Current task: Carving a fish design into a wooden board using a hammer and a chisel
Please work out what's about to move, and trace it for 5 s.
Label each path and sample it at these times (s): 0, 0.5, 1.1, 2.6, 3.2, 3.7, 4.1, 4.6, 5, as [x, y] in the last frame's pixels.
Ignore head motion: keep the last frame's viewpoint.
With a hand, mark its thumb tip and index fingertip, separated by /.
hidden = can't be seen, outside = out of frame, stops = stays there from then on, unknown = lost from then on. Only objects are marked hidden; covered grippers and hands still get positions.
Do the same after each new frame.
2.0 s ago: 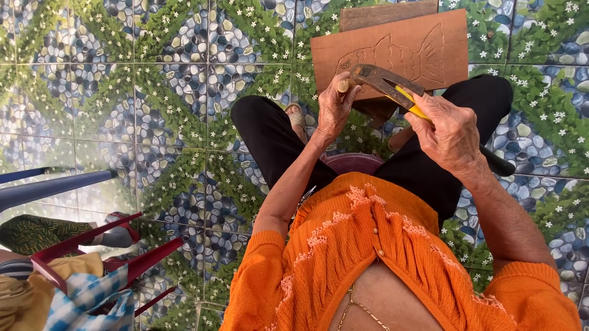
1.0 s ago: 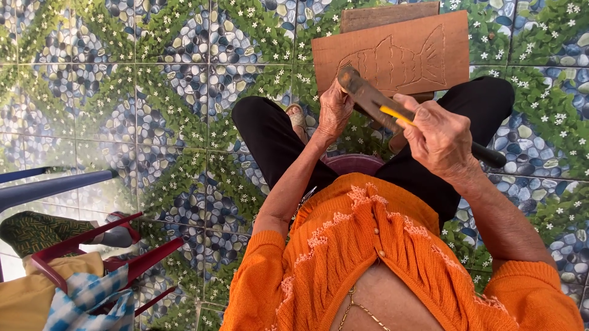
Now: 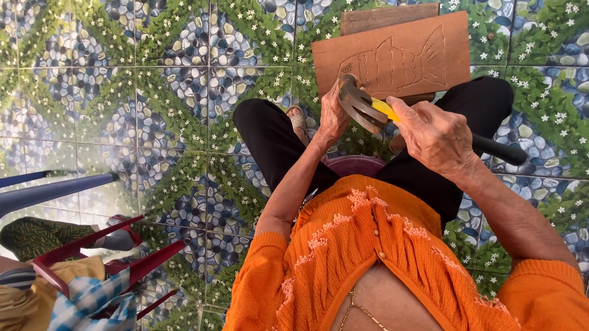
claw hammer with yellow and black handle: [394, 114] [411, 124] [404, 110] [450, 120] [393, 119] [401, 119] [415, 113] [421, 121] [422, 122]
chisel with wooden handle: hidden hidden [351, 91] [344, 100] [342, 98] [339, 96] [338, 95] [345, 100] [348, 100]
left hand: [364, 93]/[353, 80] [355, 92]/[352, 87] [361, 92]/[356, 77] [352, 102]/[348, 92] [364, 95]/[362, 82] [368, 95]/[362, 83] [348, 94]/[342, 84] [355, 100]/[347, 91] [357, 102]/[350, 91]
right hand: [399, 119]/[392, 102] [411, 132]/[405, 107] [404, 115]/[404, 100] [441, 132]/[450, 111] [398, 125]/[393, 108] [411, 125]/[399, 109] [411, 120]/[415, 115] [418, 128]/[431, 134] [418, 129]/[430, 135]

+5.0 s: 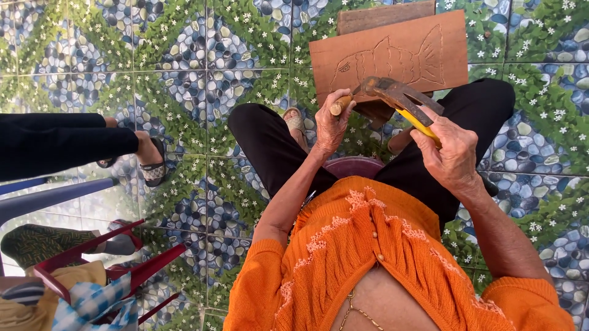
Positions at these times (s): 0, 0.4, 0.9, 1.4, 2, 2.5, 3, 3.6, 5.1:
claw hammer with yellow and black handle: [418, 122] [415, 125] [413, 124] [393, 118] [392, 120] [421, 116] [414, 117] [394, 126] [422, 126]
left hand: [353, 103]/[347, 92] [356, 103]/[349, 91] [357, 102]/[351, 91] [361, 97]/[353, 86] [364, 94]/[356, 86] [352, 94]/[344, 86] [355, 97]/[347, 86] [364, 93]/[357, 85] [358, 107]/[352, 97]
right hand: [414, 129]/[427, 135] [412, 131]/[414, 111] [411, 132]/[413, 112] [397, 126]/[393, 108] [404, 122]/[394, 109] [416, 120]/[424, 98] [413, 123]/[417, 100] [401, 129]/[395, 115] [416, 134]/[422, 117]

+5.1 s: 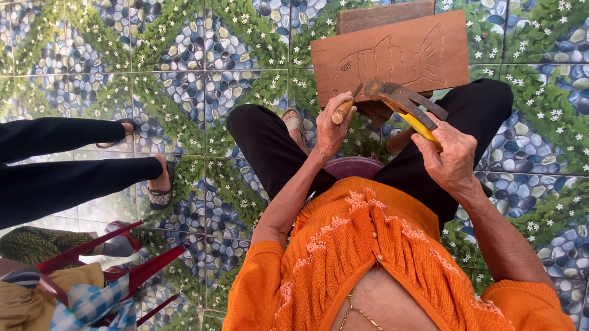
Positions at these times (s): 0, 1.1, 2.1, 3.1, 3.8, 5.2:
claw hammer with yellow and black handle: [420, 126] [408, 138] [424, 97] [419, 94] stops
chisel with wooden handle: [346, 106] [344, 109] [308, 90] [397, 133] [380, 81] [397, 95]
left hand: [356, 107]/[351, 98] [354, 105]/[349, 93] [326, 87]/[318, 85] [387, 147]/[391, 136] [362, 113]/[361, 87] [361, 113]/[363, 87]
right hand: [415, 134]/[420, 118] [412, 144]/[406, 123] [416, 87]/[415, 88] [393, 116]/[390, 122] [383, 86]/[380, 79] [378, 83]/[377, 81]

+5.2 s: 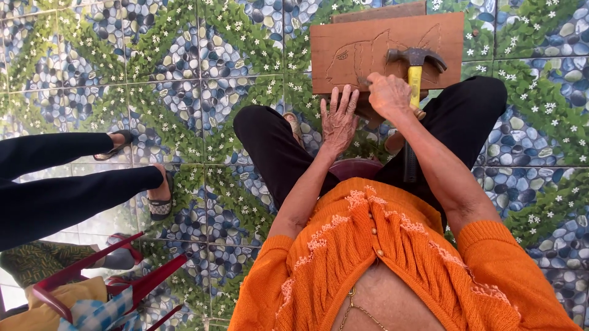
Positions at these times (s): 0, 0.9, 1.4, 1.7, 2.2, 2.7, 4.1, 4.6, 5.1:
chisel with wooden handle: [391, 97] [386, 94] [388, 94] [387, 95] [391, 96] [383, 82] [328, 87] [353, 57] [367, 52]
bunch of keys on a metal ring: hidden hidden hidden hidden hidden hidden [480, 177] [458, 200] [443, 228]
left hand: [357, 116]/[357, 91] [362, 117]/[356, 92] [363, 119]/[357, 92] [370, 119]/[356, 92] [367, 120]/[357, 92] [319, 184]/[297, 164] [354, 91]/[343, 101] [361, 70]/[349, 66] [363, 68]/[343, 57]
right hand: [372, 86]/[371, 83] [368, 93]/[370, 89] [370, 84]/[368, 87] [371, 92]/[370, 90] [372, 99]/[372, 88] [378, 80]/[374, 75] [464, 168]/[459, 168] [453, 205]/[448, 206] [436, 230]/[427, 226]

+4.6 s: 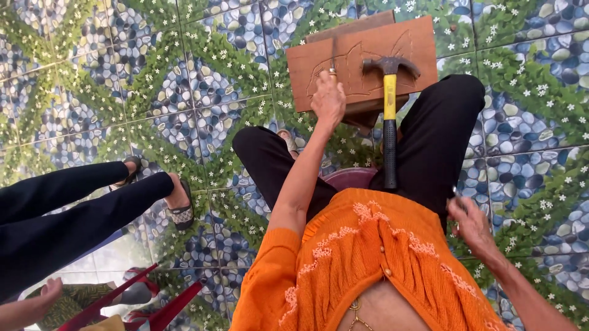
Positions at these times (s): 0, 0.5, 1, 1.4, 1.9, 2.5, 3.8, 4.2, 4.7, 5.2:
chisel with wooden handle: [332, 71] [345, 64] [337, 69] [334, 63] [324, 47] [320, 60] [320, 68] [327, 69] [317, 71] [337, 104]
bunch of keys on a metal ring: [457, 199] [446, 229] [459, 240] [442, 224] [452, 248] [447, 253] hidden hidden hidden hidden
left hand: [342, 82]/[330, 80] [343, 81]/[323, 72] [338, 81]/[328, 83] [333, 66]/[337, 60] [318, 57]/[324, 47] [317, 75]/[325, 68] [316, 84]/[325, 76] [319, 77]/[323, 75] [310, 77]/[316, 75] [333, 114]/[337, 106]
right hand: [452, 204]/[449, 205] [439, 231]/[430, 227] [442, 246]/[447, 250] [432, 228]/[435, 238] [442, 259]/[444, 262] [450, 233]/[434, 248] [425, 220]/[421, 234] [421, 219]/[417, 228] [426, 230]/[416, 219] [426, 226]/[420, 202]

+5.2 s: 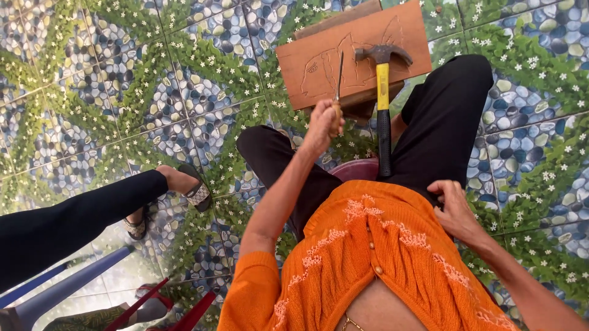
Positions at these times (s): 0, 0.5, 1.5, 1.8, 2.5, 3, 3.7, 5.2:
claw hammer with yellow and black handle: [383, 97] [383, 97] [381, 70] stops
chisel with wooden handle: [337, 99] [313, 82] [382, 84] [367, 92] [301, 79] [289, 84] [303, 86] [299, 74]
left hand: [334, 110]/[336, 101] [316, 96]/[313, 83] [392, 101]/[383, 94] [375, 100]/[369, 103] [308, 81]/[309, 80] [297, 89]/[296, 85] [304, 100]/[306, 71] [315, 79]/[310, 71]
right hand: [438, 211]/[430, 188] [431, 193]/[423, 189] [416, 186]/[424, 186] [432, 206]/[421, 187] [412, 207]/[419, 201] [448, 222]/[437, 219] [441, 224]/[431, 200] [424, 208]/[433, 209]

